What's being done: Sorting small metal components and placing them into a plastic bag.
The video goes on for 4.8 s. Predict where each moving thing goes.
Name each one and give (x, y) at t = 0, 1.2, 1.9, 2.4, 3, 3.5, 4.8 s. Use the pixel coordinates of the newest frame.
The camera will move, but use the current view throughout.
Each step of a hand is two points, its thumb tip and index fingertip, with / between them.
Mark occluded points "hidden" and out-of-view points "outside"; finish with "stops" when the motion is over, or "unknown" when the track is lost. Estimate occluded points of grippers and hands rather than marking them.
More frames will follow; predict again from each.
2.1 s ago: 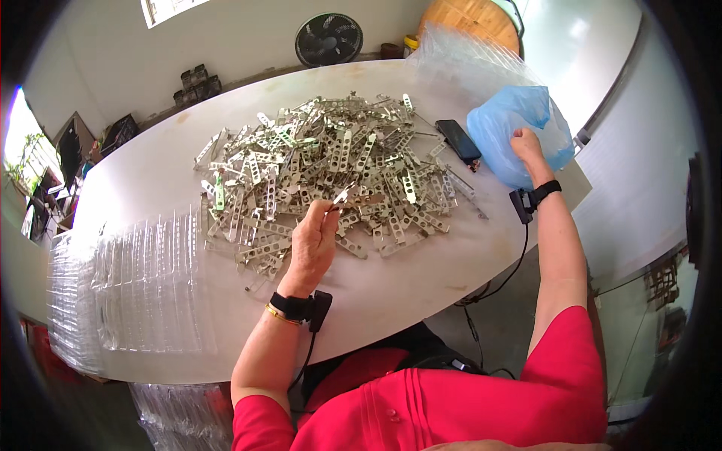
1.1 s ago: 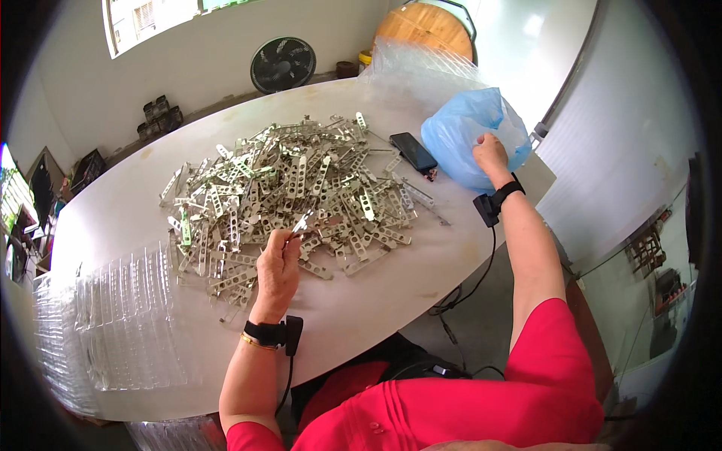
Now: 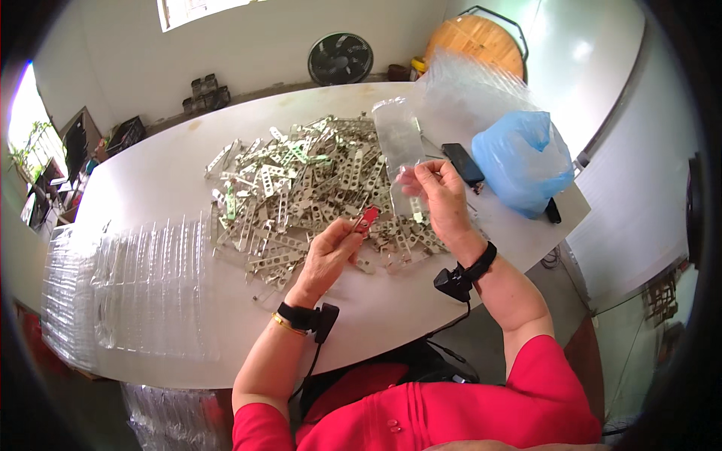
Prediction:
perforated metal bracket: (362, 224) (349, 224) (369, 242) (367, 242) (367, 241) (365, 237) (361, 233)
small clear plastic bag: (399, 144) (387, 179) (406, 181) (404, 180) (403, 180) (389, 188) (386, 192)
left hand: (359, 237)/(362, 235) (346, 234)/(350, 232) (365, 250)/(367, 254) (363, 249)/(365, 253) (362, 250)/(363, 253) (361, 247)/(363, 249) (362, 243)/(360, 233)
right hand: (421, 166)/(419, 169) (390, 181)/(390, 188) (414, 176)/(415, 186) (410, 180)/(411, 185) (412, 181)/(410, 181) (397, 191)/(394, 190) (373, 222)/(374, 223)

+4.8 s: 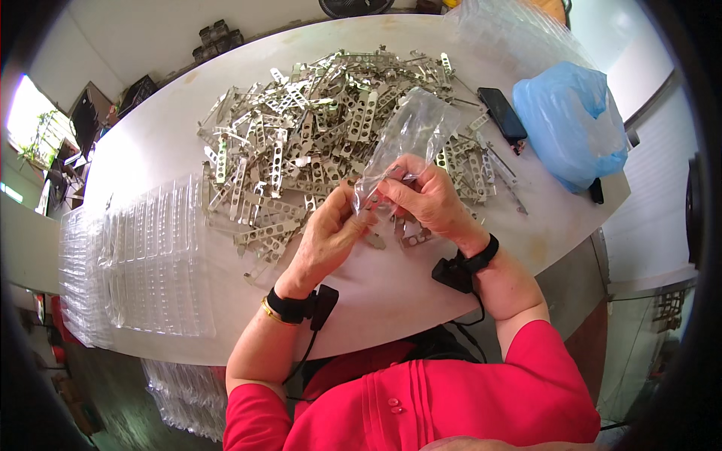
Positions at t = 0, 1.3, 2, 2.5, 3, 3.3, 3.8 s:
small clear plastic bag: (404, 147) (385, 165) (376, 178) (379, 191) (368, 187) stops
left hand: (370, 212)/(369, 198) (362, 209)/(363, 190) (366, 210)/(360, 182) (368, 217)/(367, 185) (356, 208)/(361, 182) stops
right hand: (385, 187)/(387, 186) (386, 189)/(374, 177) (379, 217)/(366, 163) (375, 226)/(369, 232) (381, 203)/(369, 209) (379, 196)/(368, 210) (395, 169)/(379, 164)

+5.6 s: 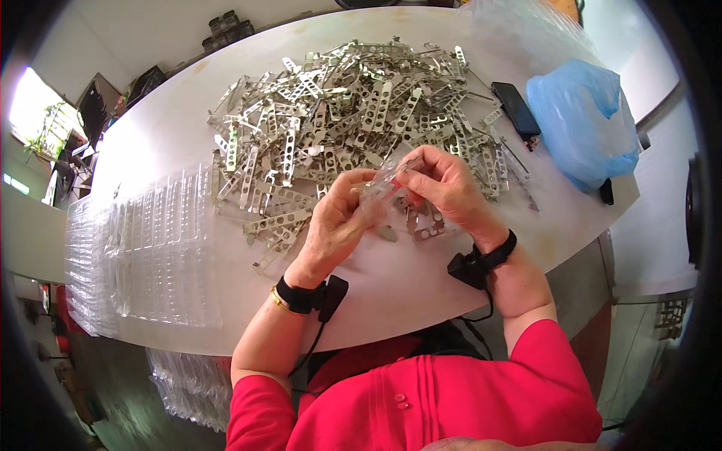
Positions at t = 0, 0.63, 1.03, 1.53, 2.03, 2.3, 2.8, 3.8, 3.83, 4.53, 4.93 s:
perforated metal bracket: (386, 184) (394, 176) (403, 164) (400, 165) (406, 159) (408, 156) (404, 157) (382, 191) (382, 189) (387, 195) (387, 195)
small clear plastic bag: (382, 187) (383, 185) (389, 169) (387, 168) (392, 164) (388, 163) (392, 164) (382, 181) (382, 180) (387, 189) (387, 195)
left hand: (376, 204)/(378, 179) (352, 187)/(363, 178) (350, 186)/(356, 182) (355, 183)/(363, 184) (349, 189)/(355, 189) (325, 180)/(330, 176) (339, 178)/(339, 174) (379, 204)/(380, 196) (378, 202)/(379, 197) (378, 206)/(382, 201) (381, 209)/(386, 203)
right hand: (401, 175)/(402, 176) (415, 164)/(413, 168) (428, 148)/(425, 154) (424, 149)/(421, 155) (432, 143)/(430, 149) (436, 139)/(434, 145) (431, 141)/(430, 147) (400, 185)/(394, 175) (401, 183)/(393, 171) (404, 182)/(396, 176) (399, 198)/(391, 187)

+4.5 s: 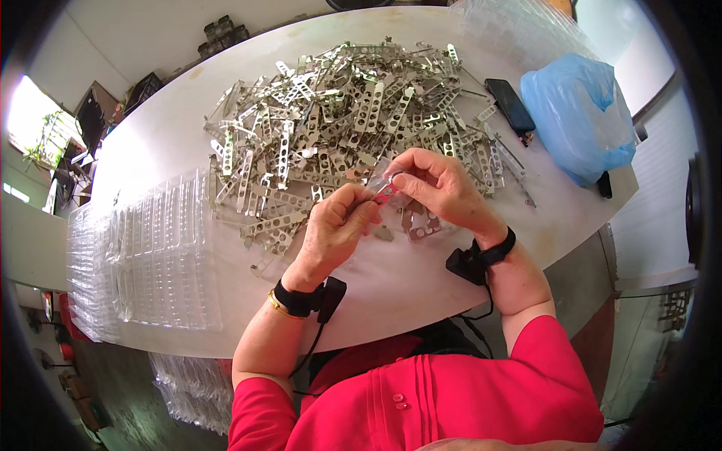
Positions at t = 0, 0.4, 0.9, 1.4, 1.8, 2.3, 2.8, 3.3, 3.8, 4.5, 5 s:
perforated metal bracket: (381, 194) (382, 194) (396, 168) (396, 162) (387, 188) (394, 185) (397, 165) (219, 159) (114, 260) (121, 267) (123, 271)
small clear plastic bag: (381, 188) (382, 194) (391, 173) (385, 169) (379, 189) (394, 185) (400, 169) (222, 153) (113, 258) (121, 264) (123, 268)
left hand: (373, 205)/(378, 200) (376, 209)/(381, 203) (361, 196)/(355, 176) (328, 183)/(328, 174) (371, 201)/(365, 180) (389, 201)/(386, 198) (383, 185)/(377, 183) (215, 177)/(214, 175) (115, 271)/(115, 274) (131, 278)/(130, 279) (129, 281)/(130, 282)
right hand: (398, 181)/(390, 175) (393, 197)/(385, 186) (425, 149)/(421, 142) (427, 145)/(425, 137) (406, 175)/(401, 165) (408, 178)/(404, 166) (430, 140)/(427, 136) (431, 134)/(428, 131) (431, 136)/(426, 135) stops

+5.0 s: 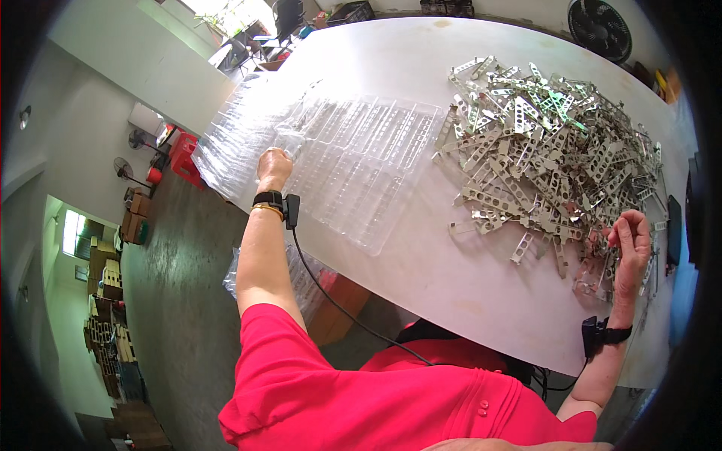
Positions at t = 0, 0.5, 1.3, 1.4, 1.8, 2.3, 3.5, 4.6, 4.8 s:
left hand: (285, 159)/(285, 159) (292, 160)/(293, 159) (288, 160)/(288, 158) (285, 162)/(284, 159) (285, 168)/(283, 164) (292, 172)/(287, 166) (413, 104)/(409, 101) unknown

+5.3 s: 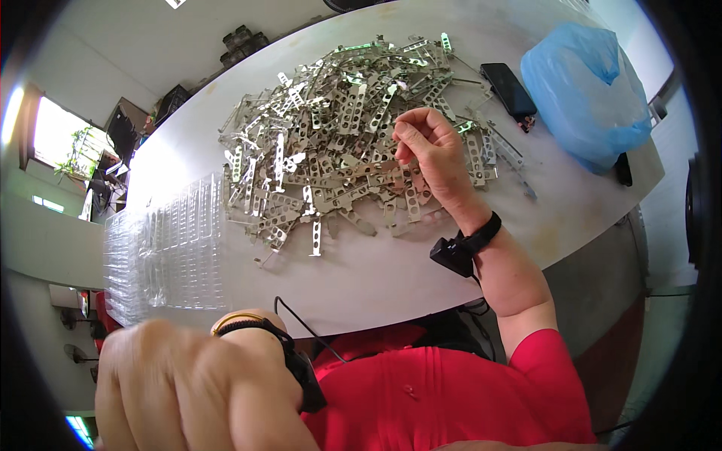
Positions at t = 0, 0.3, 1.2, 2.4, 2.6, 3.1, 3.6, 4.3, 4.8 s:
perforated metal bracket: hidden hidden hidden (347, 161) (273, 137) (306, 182) (363, 206) (367, 196) (365, 182)
right hand: (402, 124)/(401, 124) (412, 123)/(410, 120) (412, 127)/(411, 126) (379, 156)/(373, 141) (378, 162)/(372, 153) (375, 167)/(369, 159) (380, 168)/(375, 159) (381, 183)/(377, 170) (389, 173)/(391, 154)

